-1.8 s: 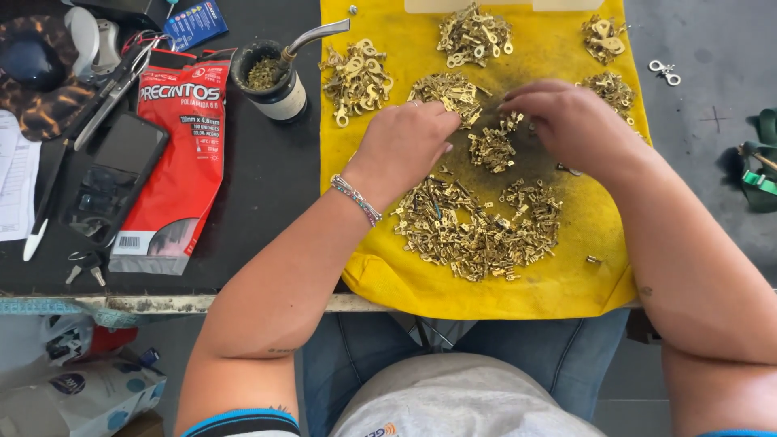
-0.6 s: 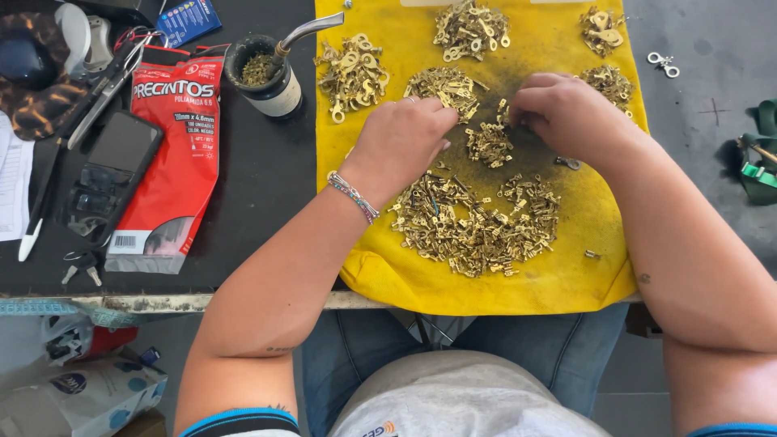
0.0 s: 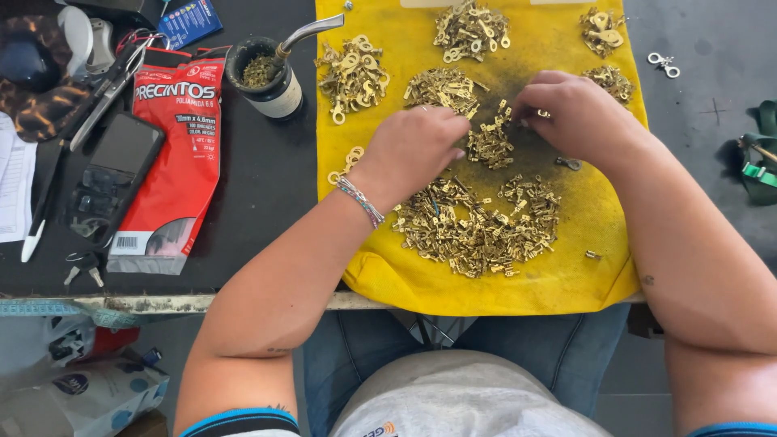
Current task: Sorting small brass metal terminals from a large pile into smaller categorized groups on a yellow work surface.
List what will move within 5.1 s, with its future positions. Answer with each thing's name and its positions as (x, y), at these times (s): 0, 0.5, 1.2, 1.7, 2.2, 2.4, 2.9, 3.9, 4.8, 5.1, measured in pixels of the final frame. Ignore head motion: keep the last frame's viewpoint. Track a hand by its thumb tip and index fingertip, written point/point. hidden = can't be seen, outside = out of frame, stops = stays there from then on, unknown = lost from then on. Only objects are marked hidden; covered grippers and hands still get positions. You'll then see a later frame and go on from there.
left hand: (464, 155)/(448, 147) (493, 189)/(496, 163) (476, 171)/(486, 117) (478, 161)/(497, 112) (491, 171)/(504, 108) (482, 182)/(484, 170) (450, 114)/(459, 97) (469, 118)/(474, 93) (441, 206)/(452, 176) (425, 213)/(439, 187)
right hand: (532, 120)/(516, 117) (526, 134)/(520, 128) (511, 139)/(495, 124) (515, 150)/(503, 119) (514, 167)/(504, 121) (530, 186)/(522, 168) (519, 224)/(513, 216) (516, 132)/(507, 119) (493, 221)/(475, 198) (484, 220)/(484, 187)

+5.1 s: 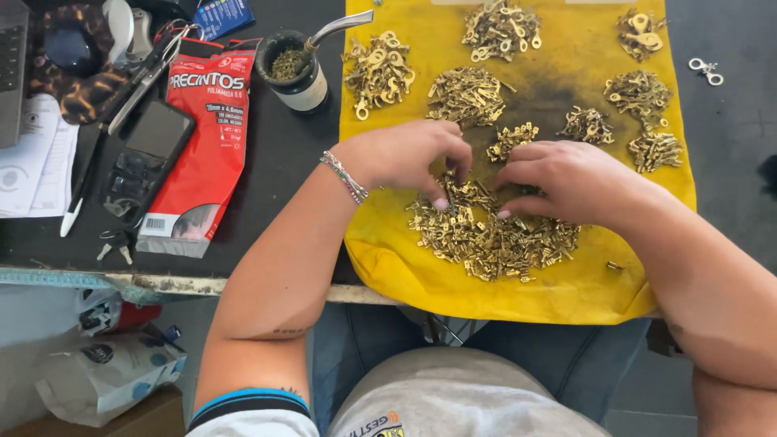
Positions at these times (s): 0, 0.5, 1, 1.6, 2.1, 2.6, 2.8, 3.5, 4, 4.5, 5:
small brass terminal: hidden hidden (466, 189) (479, 178) (514, 140) (527, 129) (580, 109) hidden hidden hidden hidden
left hand: (441, 211)/(457, 186) (436, 217)/(448, 212) (459, 192)/(467, 185) (475, 182)/(482, 162) (478, 176)/(475, 156) (473, 169)/(468, 155) (472, 168)/(464, 156) (457, 204)/(470, 178) stops
right hand: (501, 221)/(503, 188) (494, 220)/(494, 199) (467, 212)/(469, 202) (478, 187)/(486, 172) (518, 146)/(522, 134) (538, 143)/(530, 129) (581, 120)/(587, 112) (673, 146)/(676, 118) (660, 158)/(655, 138) (656, 148)/(657, 129) (662, 138)/(659, 118)

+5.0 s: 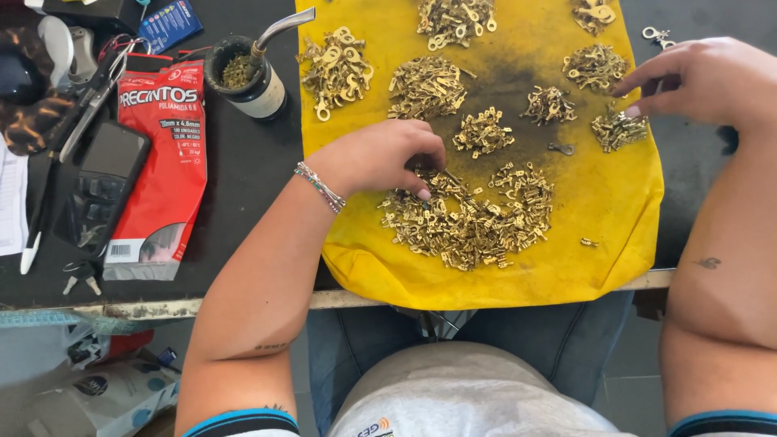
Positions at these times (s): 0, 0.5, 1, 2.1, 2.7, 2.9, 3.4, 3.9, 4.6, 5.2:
small brass terminal: hidden hidden hidden (506, 146) (630, 125) hidden hidden hidden hidden hidden
left hand: (426, 199)/(438, 172) (425, 199)/(437, 174) (441, 174)/(436, 173) (493, 148)/(507, 140) (416, 188)/(432, 178) (418, 192)/(435, 184) (427, 182)/(430, 181) (457, 166)/(456, 156) (425, 163)/(438, 158) (438, 166)/(434, 157)
right hand: (624, 112)/(619, 92) (634, 105)/(629, 104) (513, 166)/(499, 154) (499, 157)/(502, 146) (633, 138)/(639, 122) (636, 128)/(632, 110) (510, 189)/(494, 172) (471, 185)/(473, 163) (509, 160)/(506, 141) (506, 162)/(498, 144)

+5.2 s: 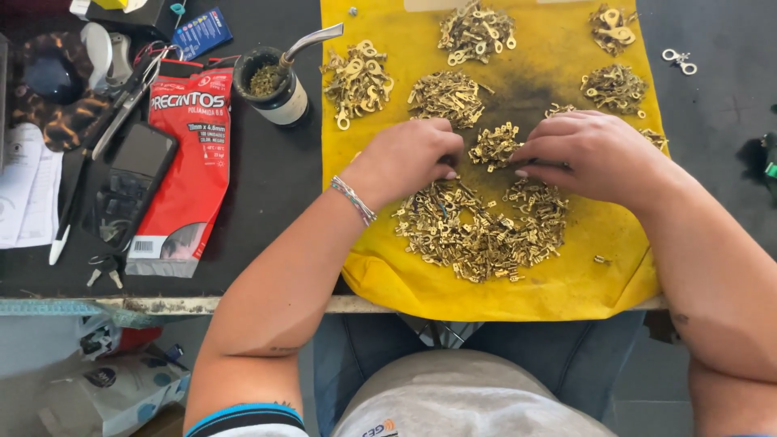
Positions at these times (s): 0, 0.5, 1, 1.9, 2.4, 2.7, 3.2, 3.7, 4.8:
left hand: (454, 177)/(450, 168) (454, 170)/(453, 173) (456, 175)/(455, 178) (458, 171)/(464, 172) (464, 167)/(466, 167) (496, 148)/(499, 146) (485, 143)/(494, 145) (492, 140)/(507, 144) (480, 109)/(509, 115)
right hand: (522, 177)/(514, 158) (541, 148)/(538, 134) (541, 155)/(535, 140) (520, 202)/(512, 193) (536, 190)/(516, 188) (521, 204)/(511, 196) (592, 146)/(578, 137) (644, 119)/(645, 107) (571, 123)/(560, 99)

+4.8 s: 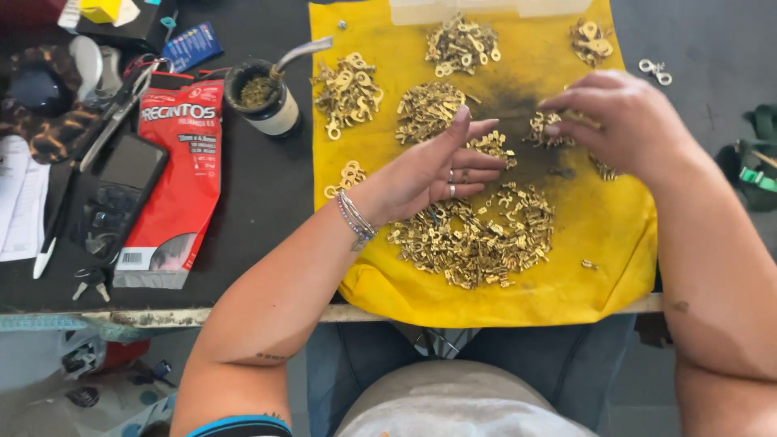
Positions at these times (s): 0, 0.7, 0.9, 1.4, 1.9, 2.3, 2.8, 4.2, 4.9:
left hand: (464, 115)/(494, 122) (506, 161)/(508, 128) (501, 209)/(504, 191) (474, 246)/(495, 217) (473, 218)/(476, 227) (480, 221)/(478, 218) (491, 191)/(491, 186) (470, 206)/(464, 207) (475, 184)/(499, 147)
right hand: (554, 128)/(543, 105) (531, 146)/(527, 138) (572, 130)/(565, 120) (527, 239)/(506, 223) (514, 233)/(499, 217) (537, 180)/(531, 164) (517, 219)/(501, 192) (517, 210)/(505, 195) (499, 194)/(487, 173)

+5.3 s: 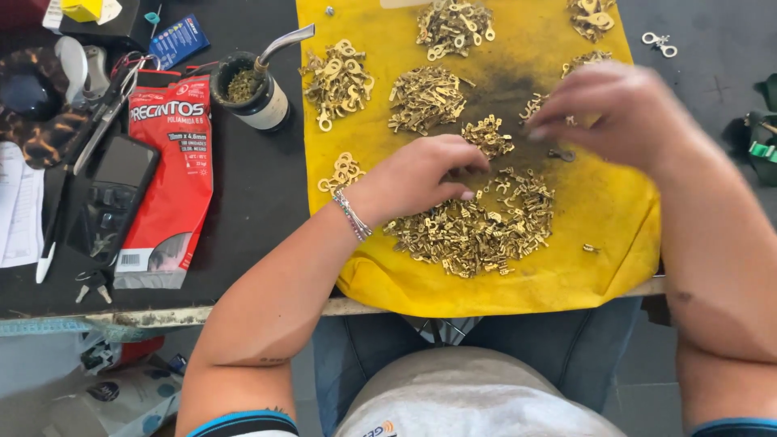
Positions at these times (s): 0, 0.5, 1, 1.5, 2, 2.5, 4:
small brass terminal: (529, 132) (633, 136) hidden hidden hidden hidden hidden
left hand: (469, 197)/(486, 174) (472, 191)/(467, 191) (477, 181)/(485, 153) (454, 197)/(462, 183) (456, 202)/(454, 197) (463, 198)/(455, 193) (490, 187)/(496, 188)
right hand: (539, 136)/(534, 126) (627, 152)/(658, 146) (501, 203)/(492, 180) (535, 202)/(531, 203) (507, 195)/(498, 184) (529, 175)/(512, 166) (631, 117)/(639, 97)

